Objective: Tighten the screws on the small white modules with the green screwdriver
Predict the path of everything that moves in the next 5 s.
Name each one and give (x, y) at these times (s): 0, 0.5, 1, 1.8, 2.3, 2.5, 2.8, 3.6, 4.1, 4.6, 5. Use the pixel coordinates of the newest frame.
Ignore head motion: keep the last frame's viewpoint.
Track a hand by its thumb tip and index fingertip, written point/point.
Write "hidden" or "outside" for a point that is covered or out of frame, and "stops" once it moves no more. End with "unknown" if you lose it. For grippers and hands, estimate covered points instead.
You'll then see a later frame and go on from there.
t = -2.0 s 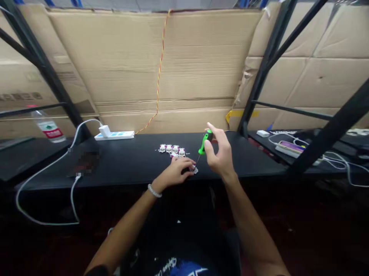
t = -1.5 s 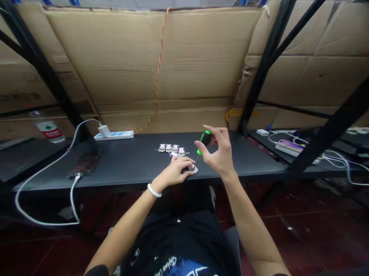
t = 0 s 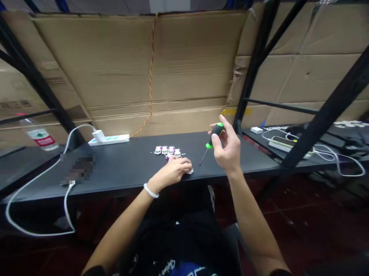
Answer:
left hand: (187, 169)/(189, 175) (187, 171)/(192, 175) (185, 171)/(192, 174) (187, 169)/(189, 173) (184, 170)/(191, 173) (183, 171)/(191, 173) (184, 171)/(192, 174) (189, 170)/(191, 172) (195, 170)/(191, 172) (196, 162)/(191, 165) (195, 164)/(191, 165)
right hand: (213, 135)/(218, 116) (213, 135)/(218, 116) (212, 135)/(216, 116) (212, 135)/(215, 117) (212, 136)/(214, 117) (211, 136)/(214, 118) (211, 136)/(213, 118) (211, 137)/(211, 119) (209, 137)/(211, 119) (212, 136)/(213, 119) (212, 136)/(214, 119)

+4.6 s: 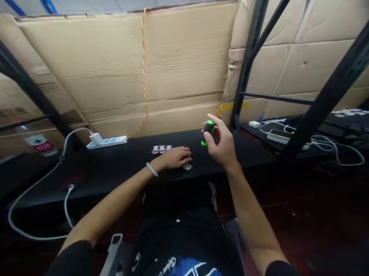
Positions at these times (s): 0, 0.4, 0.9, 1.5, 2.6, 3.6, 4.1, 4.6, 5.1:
green and black screwdriver: (206, 137) (207, 137) (207, 137) (208, 137) (213, 135) (215, 135) (209, 137) stops
small white module: (187, 166) (187, 166) (186, 166) (192, 163) (192, 157) stops
small white module: hidden hidden hidden hidden (175, 159) (177, 160) (174, 167) (174, 169) (174, 171)
left hand: (192, 160)/(189, 163) (192, 162)/(188, 163) (187, 166)/(188, 161) (190, 164)/(197, 162) (192, 172)/(195, 178) (179, 158)/(179, 153) (176, 172)/(177, 167) (178, 172)/(179, 168) (181, 159)/(186, 160)
right hand: (205, 134)/(205, 116) (205, 133)/(206, 116) (206, 132)/(207, 116) (207, 133)/(207, 117) (211, 132)/(212, 117) (213, 132)/(216, 116) (206, 135)/(207, 118) stops

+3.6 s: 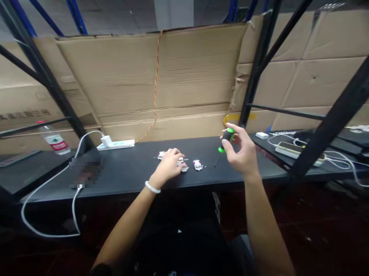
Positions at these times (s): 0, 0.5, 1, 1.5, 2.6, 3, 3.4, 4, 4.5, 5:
green and black screwdriver: (224, 144) (217, 146) (215, 147) (217, 147) (217, 146) (218, 146) (218, 146) (218, 147) (197, 157) (190, 164)
small white module: (184, 166) (180, 173) (181, 175) stops
left hand: (186, 164)/(186, 159) (182, 178)/(183, 174) (184, 179)/(185, 175) (187, 166)/(192, 167) (185, 169)/(188, 171) (187, 166)/(189, 165) (186, 167)/(187, 168) (184, 165)/(186, 168) (180, 162)/(180, 166) (178, 164)/(181, 165)
right hand: (222, 141)/(225, 125) (215, 143)/(217, 127) (213, 144)/(214, 129) (214, 144)/(215, 128) (215, 144)/(216, 128) (216, 144)/(217, 128) (216, 143)/(217, 128) (216, 144)/(216, 128) (191, 159)/(186, 153) (181, 164)/(180, 165)

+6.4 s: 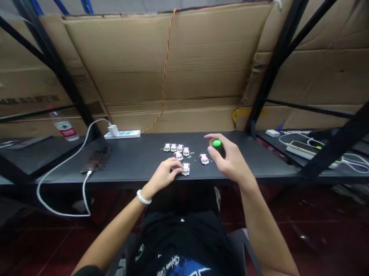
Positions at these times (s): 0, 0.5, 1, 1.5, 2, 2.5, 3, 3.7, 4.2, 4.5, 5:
green and black screwdriver: (219, 148) (222, 148) (221, 148) (223, 148) (208, 145) (200, 149) (195, 151) (185, 148) (187, 149) (193, 146) (195, 148)
left hand: (183, 169)/(184, 172) (184, 170)/(185, 173) (185, 170)/(185, 172) (184, 170)/(186, 173) (185, 171)/(187, 174) (186, 172)/(187, 175) (186, 173)/(186, 176) (187, 173)/(185, 176) (188, 174)/(186, 176) (192, 174)/(190, 175) (193, 174)/(192, 174)
right hand: (209, 148)/(204, 140) (211, 146)/(207, 139) (211, 146)/(206, 139) (217, 145)/(212, 129) (207, 138)/(212, 130) (199, 143)/(203, 134) (187, 150)/(196, 134) (185, 143)/(181, 129) (182, 145)/(182, 131) (191, 141)/(190, 129) (191, 145)/(193, 132)

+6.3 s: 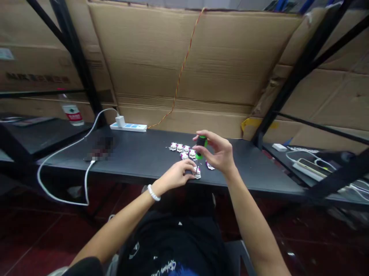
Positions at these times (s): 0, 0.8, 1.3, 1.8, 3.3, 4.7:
green and black screwdriver: (199, 150) (219, 151) (215, 149) (210, 150) (204, 152) (206, 149)
right hand: (194, 149)/(195, 134) (218, 145)/(227, 134) (218, 144)/(218, 132) (210, 144)/(211, 131) (199, 148)/(202, 133) (210, 143)/(205, 131)

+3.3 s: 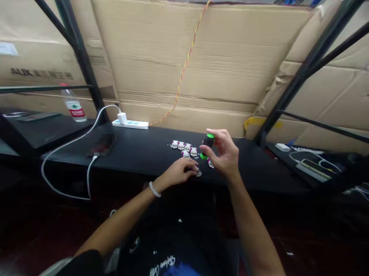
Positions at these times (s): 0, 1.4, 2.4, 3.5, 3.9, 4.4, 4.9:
right hand: (201, 147)/(205, 131) (212, 141)/(207, 129) (207, 147)/(212, 127) (200, 149)/(201, 134) (201, 147)/(201, 133) (209, 143)/(204, 129) (207, 142)/(203, 130)

